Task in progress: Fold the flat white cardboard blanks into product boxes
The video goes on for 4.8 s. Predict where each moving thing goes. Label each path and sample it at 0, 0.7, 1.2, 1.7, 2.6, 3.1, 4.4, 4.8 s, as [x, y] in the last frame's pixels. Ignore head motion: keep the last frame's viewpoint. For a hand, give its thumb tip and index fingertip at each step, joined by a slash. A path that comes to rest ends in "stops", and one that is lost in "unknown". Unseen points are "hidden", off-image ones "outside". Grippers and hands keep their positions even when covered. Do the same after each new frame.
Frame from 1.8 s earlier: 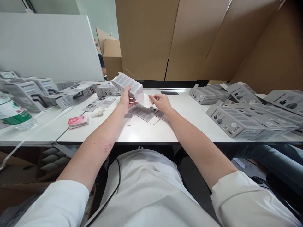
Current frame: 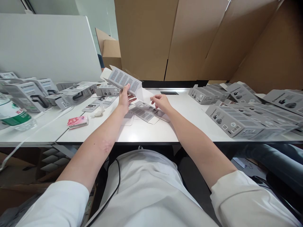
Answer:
left hand: [129, 82]/[129, 87] [132, 82]/[132, 87] [134, 83]/[136, 90] [136, 84]/[137, 89] [129, 81]/[133, 87] [133, 81]/[134, 87] [130, 83]/[132, 90] [134, 84]/[136, 90]
right hand: [151, 99]/[152, 103] [152, 100]/[152, 102] [153, 101]/[153, 102] [154, 101]/[154, 103] [152, 98]/[152, 101] [151, 101]/[152, 103] [143, 97]/[148, 101] [141, 99]/[146, 105]

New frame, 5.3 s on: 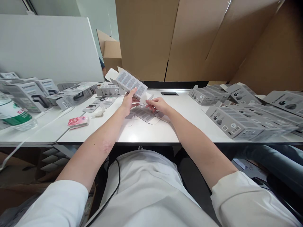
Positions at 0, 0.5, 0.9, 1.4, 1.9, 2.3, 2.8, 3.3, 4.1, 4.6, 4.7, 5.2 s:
grey and white printed product box: [130, 83] [130, 84] [130, 84] [127, 84] [129, 83] [130, 83] [127, 84] [130, 83] [131, 84] [124, 85] [124, 85] [128, 85]
left hand: [138, 86]/[138, 92] [138, 86]/[139, 92] [137, 85]/[138, 92] [132, 82]/[136, 91] [134, 84]/[138, 92] [136, 85]/[138, 92] [132, 82]/[137, 90] [135, 83]/[138, 92] [137, 84]/[139, 91] [128, 80]/[133, 88] [127, 80]/[133, 87] [134, 83]/[137, 91]
right hand: [142, 101]/[147, 107] [147, 103]/[149, 107] [145, 103]/[149, 108] [151, 84]/[152, 101] [146, 91]/[153, 104] [147, 94]/[154, 104] [146, 88]/[152, 103] [145, 92]/[154, 104] [144, 94]/[154, 104] [144, 103]/[149, 90] [144, 101]/[149, 89] [143, 100]/[148, 86]

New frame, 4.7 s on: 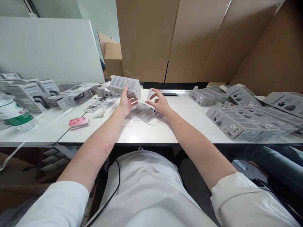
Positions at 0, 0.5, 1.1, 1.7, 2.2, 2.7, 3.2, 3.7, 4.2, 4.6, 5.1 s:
grey and white printed product box: [124, 86] [129, 86] [134, 87] [133, 88] [134, 87] [133, 87] [139, 91] [143, 96] stops
left hand: [128, 81]/[133, 88] [134, 84]/[137, 92] [141, 88]/[142, 95] [141, 90]/[141, 95] [143, 90]/[143, 96] [141, 89]/[141, 94] [139, 86]/[143, 95] [143, 92]/[147, 98] stops
right hand: [144, 102]/[149, 90] [143, 101]/[148, 87] [143, 100]/[148, 83] [142, 101]/[147, 83] [141, 100]/[147, 83] [140, 103]/[147, 83] [141, 102]/[146, 83] [141, 107]/[141, 87] [141, 107]/[141, 90] stops

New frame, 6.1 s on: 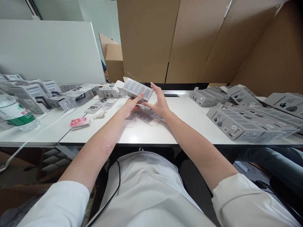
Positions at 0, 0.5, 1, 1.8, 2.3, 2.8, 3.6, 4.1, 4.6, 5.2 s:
grey and white printed product box: [137, 90] [148, 89] [151, 83] [171, 84] [297, 107] [297, 108] hidden hidden hidden hidden
left hand: [146, 92]/[143, 97] [150, 114]/[145, 103] [150, 115]/[145, 109] [150, 114]/[144, 107] [147, 110]/[142, 106] [147, 112]/[141, 106] [149, 114]/[143, 107] [148, 114]/[142, 107] [147, 116]/[138, 105] [147, 115]/[134, 102]
right hand: [140, 104]/[146, 82] [149, 93]/[152, 85] [155, 87]/[154, 81] [176, 89]/[174, 77] [297, 104]/outside [295, 108]/outside [169, 148]/[161, 144] unknown

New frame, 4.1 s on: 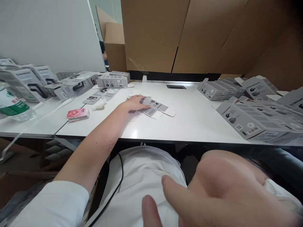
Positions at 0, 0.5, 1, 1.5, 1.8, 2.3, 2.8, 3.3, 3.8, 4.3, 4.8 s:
grey and white printed product box: [152, 107] [152, 107] [147, 103] [155, 86] [151, 84] [152, 88] [125, 59] [128, 76] [140, 83] [144, 77] [142, 78]
left hand: [152, 107]/[145, 99] [151, 109]/[140, 96] [150, 108]/[136, 93] unknown

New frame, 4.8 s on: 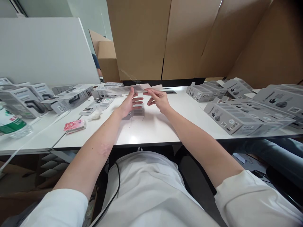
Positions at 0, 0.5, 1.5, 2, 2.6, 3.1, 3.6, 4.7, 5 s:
grey and white printed product box: [133, 89] [129, 92] [125, 87] [126, 83] [130, 88] [135, 89] [136, 90] [141, 95] [142, 95]
left hand: [134, 84]/[141, 94] [135, 84]/[138, 95] [137, 89]/[137, 92] [138, 90]/[135, 90] [140, 93]/[135, 93] [143, 97]/[138, 96] [144, 102]/[136, 96] [146, 101]/[142, 98] [145, 104]/[138, 97]
right hand: [145, 89]/[144, 91] [139, 99]/[137, 98] [139, 111]/[135, 95] [139, 112]/[136, 96] [147, 91]/[148, 98] [144, 93]/[148, 101] [143, 96]/[151, 104] [141, 95]/[147, 103] [140, 98]/[148, 104]

